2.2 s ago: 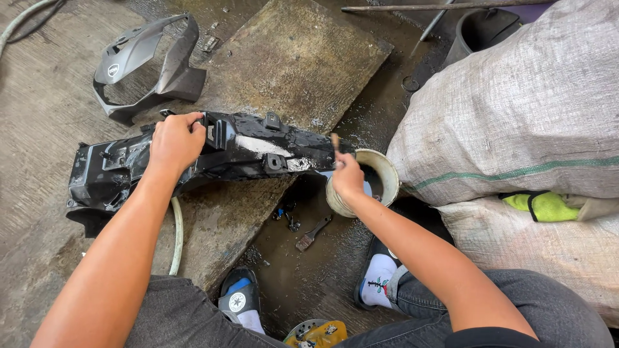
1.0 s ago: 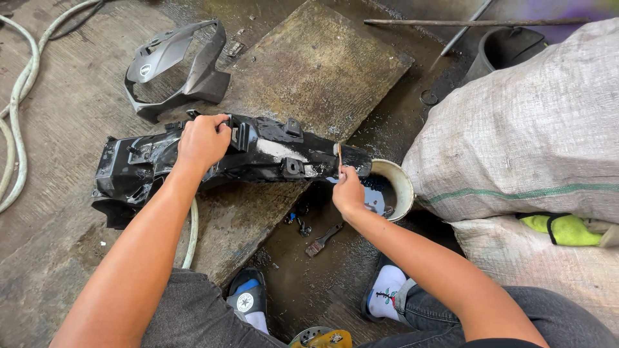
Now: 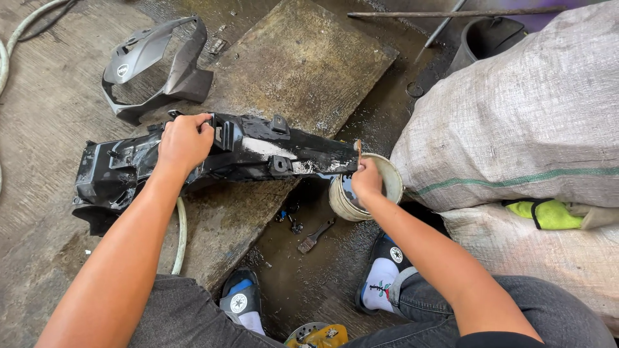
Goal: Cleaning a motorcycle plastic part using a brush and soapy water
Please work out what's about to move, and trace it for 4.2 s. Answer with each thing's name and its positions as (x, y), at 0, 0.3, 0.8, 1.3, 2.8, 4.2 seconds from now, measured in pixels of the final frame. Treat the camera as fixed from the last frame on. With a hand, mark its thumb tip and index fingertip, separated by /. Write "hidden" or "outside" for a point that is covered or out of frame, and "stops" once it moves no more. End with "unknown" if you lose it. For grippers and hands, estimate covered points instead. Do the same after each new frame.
black plastic motorcycle fender: (217, 161) (216, 160) (216, 161) (216, 159) (228, 150) (235, 156)
orange toothbrush: (360, 162) (334, 187) (340, 180) (347, 181) (339, 170) (324, 168)
left hand: (205, 127)/(211, 120) (206, 127)/(211, 119) (205, 127)/(210, 119) (206, 126)/(211, 118) (241, 153)/(206, 101) (236, 133)/(225, 118)
right hand: (359, 167)/(356, 162) (329, 202)/(326, 205) (341, 185)/(332, 192) (350, 182)/(341, 184) (354, 174)/(347, 175) (329, 160)/(334, 157)

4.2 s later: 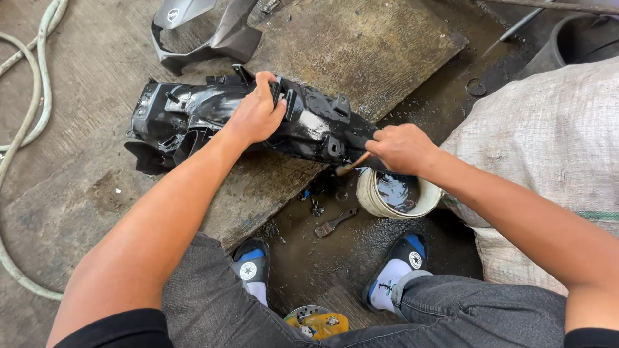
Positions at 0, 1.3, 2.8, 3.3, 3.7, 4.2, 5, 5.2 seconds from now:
orange toothbrush: (365, 158) (336, 150) (338, 121) (356, 143) (359, 137) (370, 141) (383, 161) (369, 183)
left hand: (282, 103)/(274, 85) (288, 106)/(277, 87) (290, 106)/(280, 86) (290, 109)/(277, 89) (288, 108)/(276, 88) (288, 110)/(275, 87) (284, 123)/(276, 90) (284, 123)/(275, 90)
right hand: (372, 150)/(378, 147) (342, 139)/(349, 139) (353, 114)/(357, 112) (366, 144)/(367, 141) (369, 138)/(370, 135) (377, 144)/(380, 141) (402, 166)/(400, 168) (379, 189)/(377, 190)

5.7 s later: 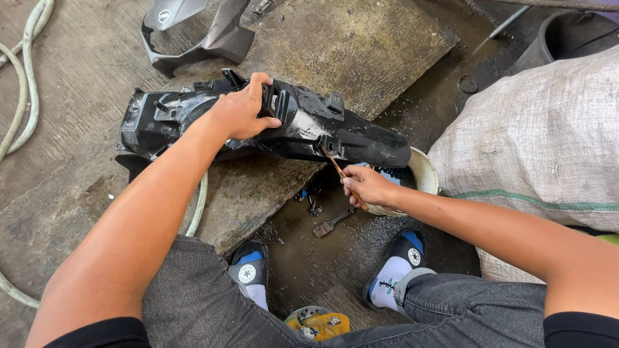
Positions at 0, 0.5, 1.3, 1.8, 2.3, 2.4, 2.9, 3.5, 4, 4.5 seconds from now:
orange toothbrush: (344, 178) (345, 183) (426, 187) (407, 167) (343, 190) (343, 191) (320, 189) (335, 187) (348, 188) (346, 178)
right hand: (348, 180)/(342, 180) (346, 181)/(340, 187) (440, 186)/(443, 189) (429, 165)/(421, 170) (349, 199)/(346, 197) (344, 199)/(340, 196) (320, 197)/(315, 194) (336, 188)/(331, 192) (350, 193)/(347, 199) (346, 178)/(349, 184)

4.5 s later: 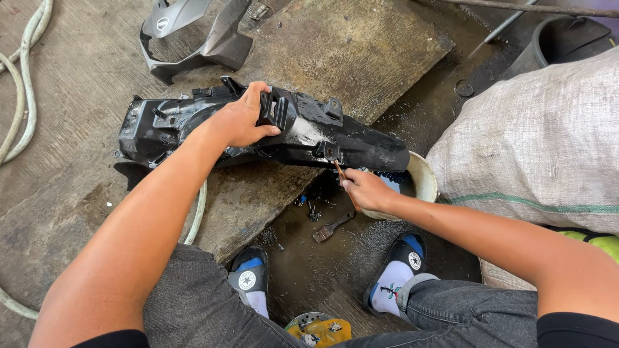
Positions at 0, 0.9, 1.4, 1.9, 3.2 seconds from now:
black plastic motorcycle fender: (263, 137) (264, 139) (264, 140) (265, 137) (284, 135)
orange toothbrush: (345, 184) (347, 192) (340, 187) (343, 186) (415, 188)
left hand: (275, 131)/(266, 96) (274, 131)/(264, 97) (275, 130)/(265, 96) (274, 129)/(265, 95) (279, 125)/(259, 78)
right hand: (345, 183)/(348, 189) (346, 195)/(342, 201) (339, 189)/(335, 195) (347, 192)/(342, 199) (430, 186)/(428, 190)

